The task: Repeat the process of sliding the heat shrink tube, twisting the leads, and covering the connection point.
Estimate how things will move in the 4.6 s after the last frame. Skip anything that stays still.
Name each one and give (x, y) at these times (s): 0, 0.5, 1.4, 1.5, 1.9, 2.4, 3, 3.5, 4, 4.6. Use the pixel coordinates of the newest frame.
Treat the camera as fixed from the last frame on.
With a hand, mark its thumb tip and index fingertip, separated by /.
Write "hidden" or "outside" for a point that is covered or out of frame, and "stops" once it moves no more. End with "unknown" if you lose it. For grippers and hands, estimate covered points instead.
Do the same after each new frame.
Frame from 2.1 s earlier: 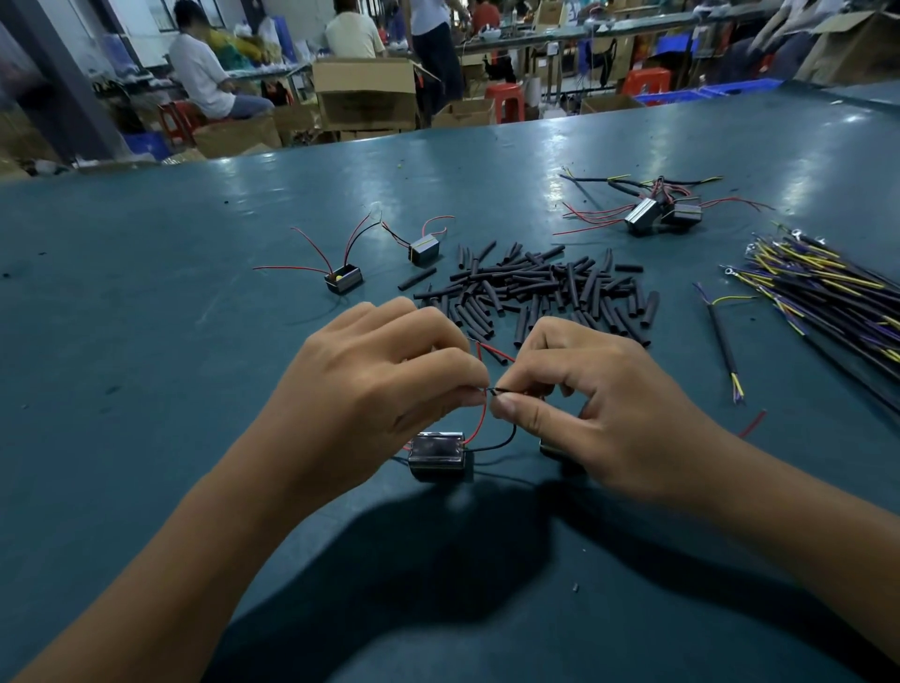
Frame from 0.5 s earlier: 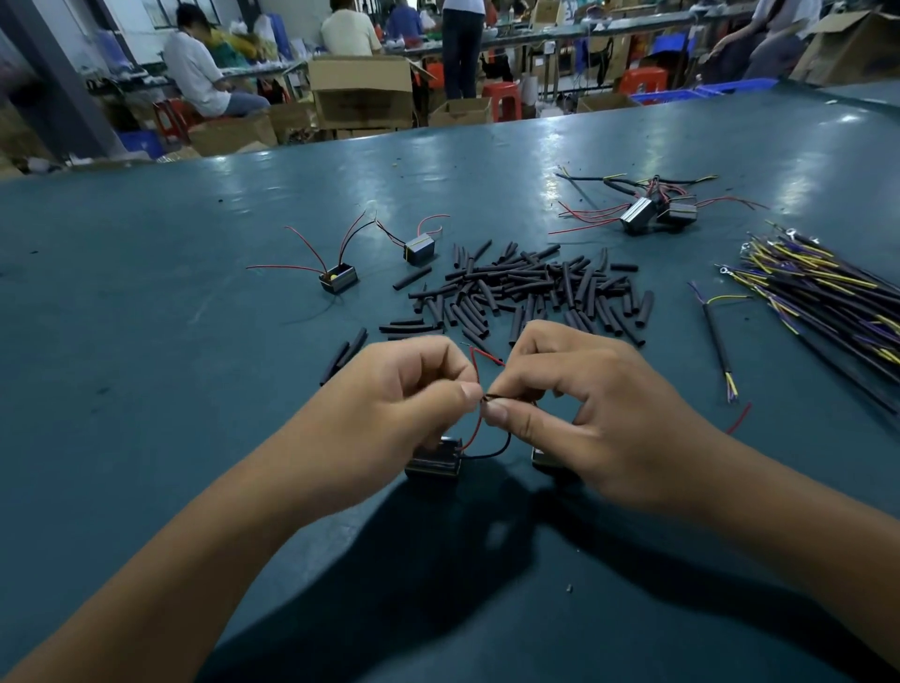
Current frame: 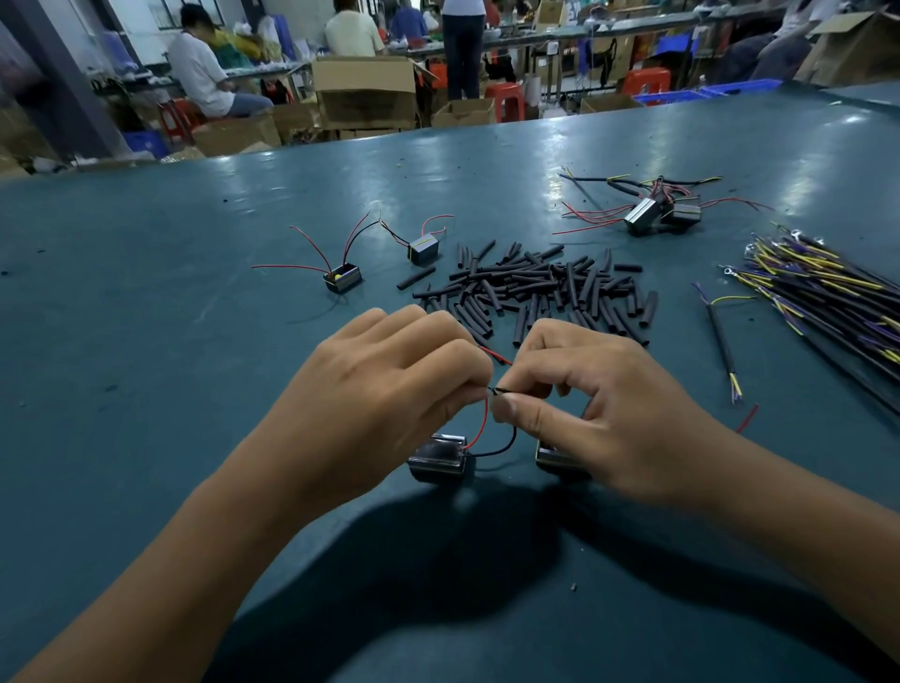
small module with yellow part and leads: (558, 458) (563, 455) (560, 455) (557, 457) (562, 452) (558, 451) (559, 460) (559, 460) (561, 462) (542, 469)
left hand: (481, 370)/(465, 377) (481, 376)/(469, 396) (489, 388)/(473, 410) (481, 397)/(466, 426) (497, 382)/(482, 385) (489, 346)/(472, 367) (509, 454)/(530, 397) (525, 472)/(561, 418) (541, 446)/(554, 436) (501, 391)/(513, 404)
right hand: (493, 399)/(501, 412) (499, 396)/(505, 408) (500, 398)/(506, 406) (494, 404)/(500, 410) (500, 391)/(505, 399) (539, 322)/(522, 319) (572, 338)/(600, 330) (572, 340)/(592, 337) (596, 319)/(605, 324) (580, 323)/(550, 345)

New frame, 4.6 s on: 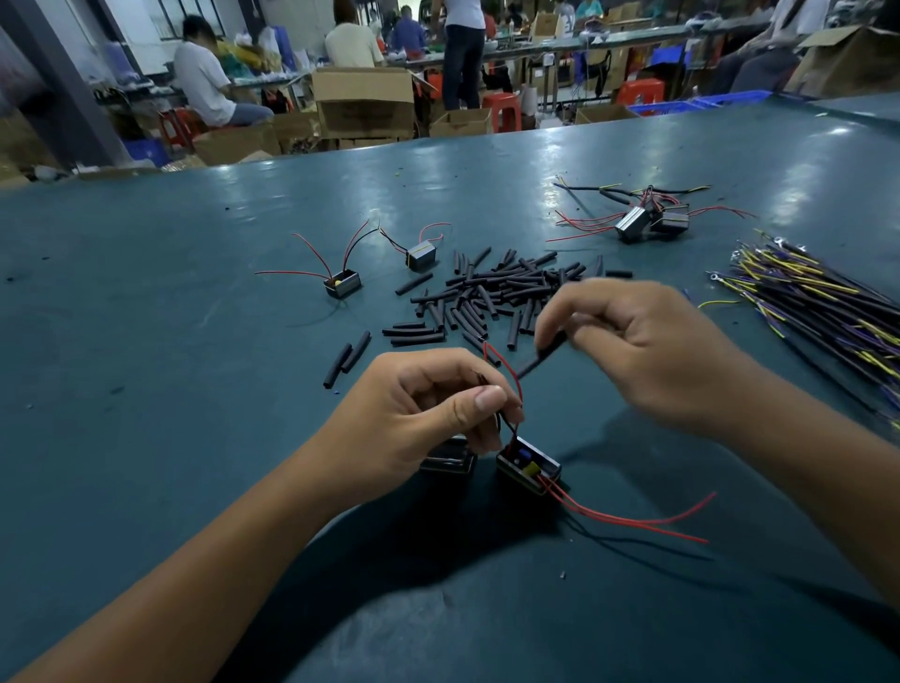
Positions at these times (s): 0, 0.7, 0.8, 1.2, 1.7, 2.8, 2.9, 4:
small module with yellow part and leads: (530, 466) (526, 464) (527, 462) (546, 432) (541, 426) (519, 424) (519, 424) (530, 418)
black heat shrink tube: (544, 352) (577, 427) (572, 434) (574, 414) (568, 408) (582, 342) (584, 343) (602, 351)
left hand: (491, 392)/(503, 405) (491, 455)/(513, 417) (505, 459)/(524, 412) (528, 453)/(526, 454) (555, 459)/(551, 416) (413, 352)/(419, 333) (481, 411)/(496, 378) (519, 391)/(538, 399)
right hand: (567, 328)/(539, 348) (526, 469)/(567, 442) (516, 492)/(553, 438) (531, 434)/(552, 414) (531, 427)/(563, 415) (595, 317)/(567, 329) (585, 340)/(558, 361) (553, 367)/(548, 359)

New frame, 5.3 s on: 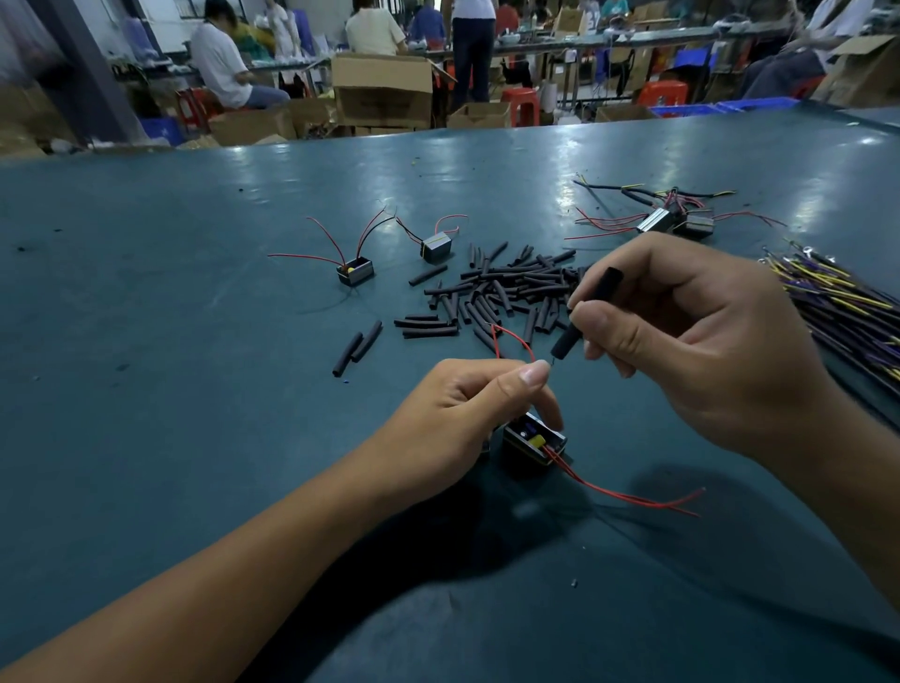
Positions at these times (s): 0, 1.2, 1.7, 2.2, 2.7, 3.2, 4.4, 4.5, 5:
small module with yellow part and leads: (534, 439) (532, 439) (532, 441) (539, 431) (531, 448) (529, 448) (521, 425) stops
black heat shrink tube: (586, 313) (514, 390) (499, 385) (514, 385) (518, 403) (516, 413) (536, 397) (539, 398) (538, 406)
left hand: (535, 355)/(553, 425) (501, 360)/(503, 351) (506, 373)/(499, 364) (526, 404)/(514, 399) (529, 425)/(505, 419) (513, 346)/(513, 365) (508, 327)/(546, 327) (518, 333)/(549, 344) (528, 338)/(543, 347)
right hand: (579, 312)/(577, 312) (502, 392)/(513, 386) (515, 449)/(517, 424) (523, 368)/(523, 365) (534, 346)/(540, 348) (551, 338)/(565, 357) (634, 329)/(657, 329) (618, 327)/(641, 328) (628, 289)/(633, 297)

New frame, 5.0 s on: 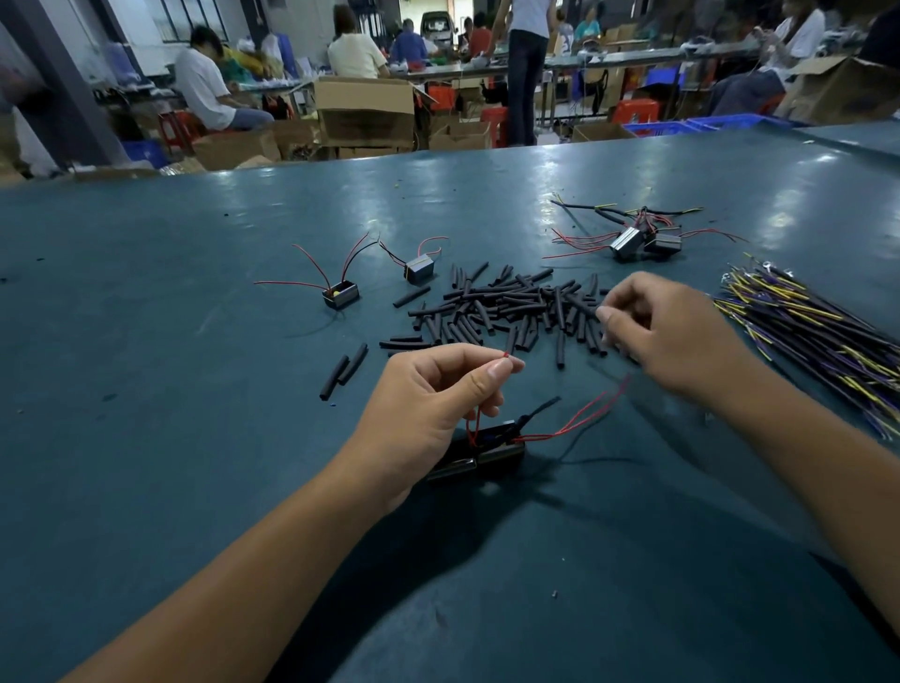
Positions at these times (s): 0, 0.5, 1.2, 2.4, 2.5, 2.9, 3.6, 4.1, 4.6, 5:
small black and silver module with leads: (451, 462) (469, 458) (472, 460) (453, 461) (453, 463) (452, 467) (455, 467) (455, 472) (451, 464) (455, 463)
small module with yellow part and leads: (498, 445) (499, 444) (501, 446) (503, 447) (503, 447) (506, 452) (509, 456) (511, 462) stops
black heat shrink tube: (516, 425) (514, 422) (515, 423) (519, 436) (519, 437) (517, 464) (514, 460) (512, 462) (511, 448) (516, 441)
black heat shrink tube: (607, 323) (555, 334) (548, 351) (523, 374) (523, 375) (522, 376) (513, 383) (511, 384) (498, 398) (493, 410)
left hand: (504, 362)/(520, 370) (516, 375)/(538, 392) (523, 376)/(544, 391) (490, 405)/(496, 418) (489, 419)/(500, 419) (498, 432)/(487, 434) (499, 424)/(489, 434) (497, 449)/(488, 442) (488, 434)/(478, 415) (514, 398)/(508, 395)
right hand: (599, 310)/(604, 317) (575, 297)/(562, 300) (560, 318)/(554, 323) (541, 358)/(526, 360) (542, 357)/(527, 360) (533, 363)/(517, 368) (512, 375)/(501, 377) (506, 376)/(504, 384) (485, 405)/(487, 409) (525, 374)/(523, 356)

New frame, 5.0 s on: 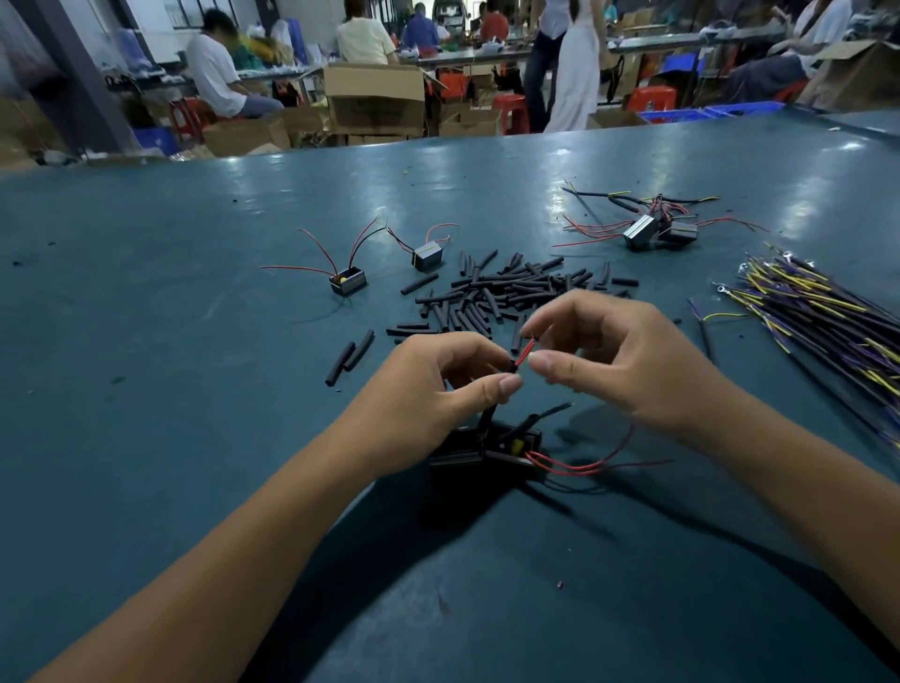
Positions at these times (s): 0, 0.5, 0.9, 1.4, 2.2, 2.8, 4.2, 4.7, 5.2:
small black and silver module with leads: (456, 449) (449, 457) (463, 451) (472, 446) (464, 432) (452, 426) hidden hidden hidden
small module with yellow part and leads: (513, 451) (511, 456) (515, 447) (514, 437) (500, 425) (489, 419) (505, 418) stops
black heat shrink tube: (519, 428) (508, 443) (521, 411) (523, 402) (509, 391) (494, 390) hidden (510, 379) (510, 379)
black heat shrink tube: (496, 396) (504, 392) (506, 380) (504, 373) (487, 366) (471, 360) hidden hidden hidden
black cable with yellow and purple wires: hidden hidden hidden hidden hidden (612, 330) (606, 346) (547, 335) (552, 324)
left hand: (518, 384)/(512, 381) (513, 393)/(505, 406) (517, 386)/(509, 397) (517, 380)/(512, 387) (499, 378)/(494, 368) (488, 354)/(473, 376) (542, 355)/(545, 392) (514, 329)/(514, 362) (502, 324)/(494, 347)
right hand: (529, 359)/(528, 340) (546, 350)/(552, 349) (546, 343)/(559, 345) (688, 330)/(760, 350) (769, 333)/(799, 345) (636, 260)/(633, 261) (677, 224)/(735, 159) (543, 341)/(541, 335) (545, 326)/(548, 338)

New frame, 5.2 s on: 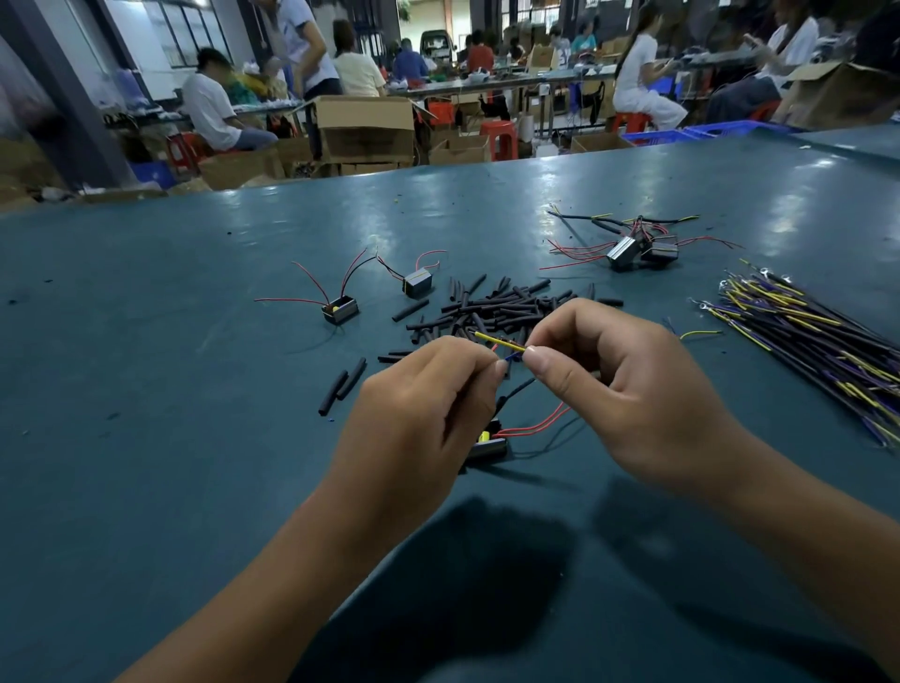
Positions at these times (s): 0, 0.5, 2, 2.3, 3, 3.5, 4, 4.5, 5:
black cable with yellow and purple wires: (534, 353) (542, 358) (568, 399) (570, 407) (615, 476) (577, 395) (564, 409) (550, 402) (566, 398)
left hand: (486, 355)/(480, 377) (488, 365)/(488, 377) (507, 413)/(514, 443) (516, 417)/(517, 451) (488, 384)/(477, 411) (507, 404)/(527, 446) (499, 417)/(506, 443) (491, 417)/(485, 440) (490, 398)/(520, 455)
right hand: (527, 355)/(530, 367) (527, 363)/(523, 378) (532, 382)/(531, 394) (539, 385)/(533, 402) (521, 406)/(555, 413) (534, 384)/(533, 397) (526, 391)/(525, 405) (517, 412)/(525, 427) (529, 398)/(525, 408)

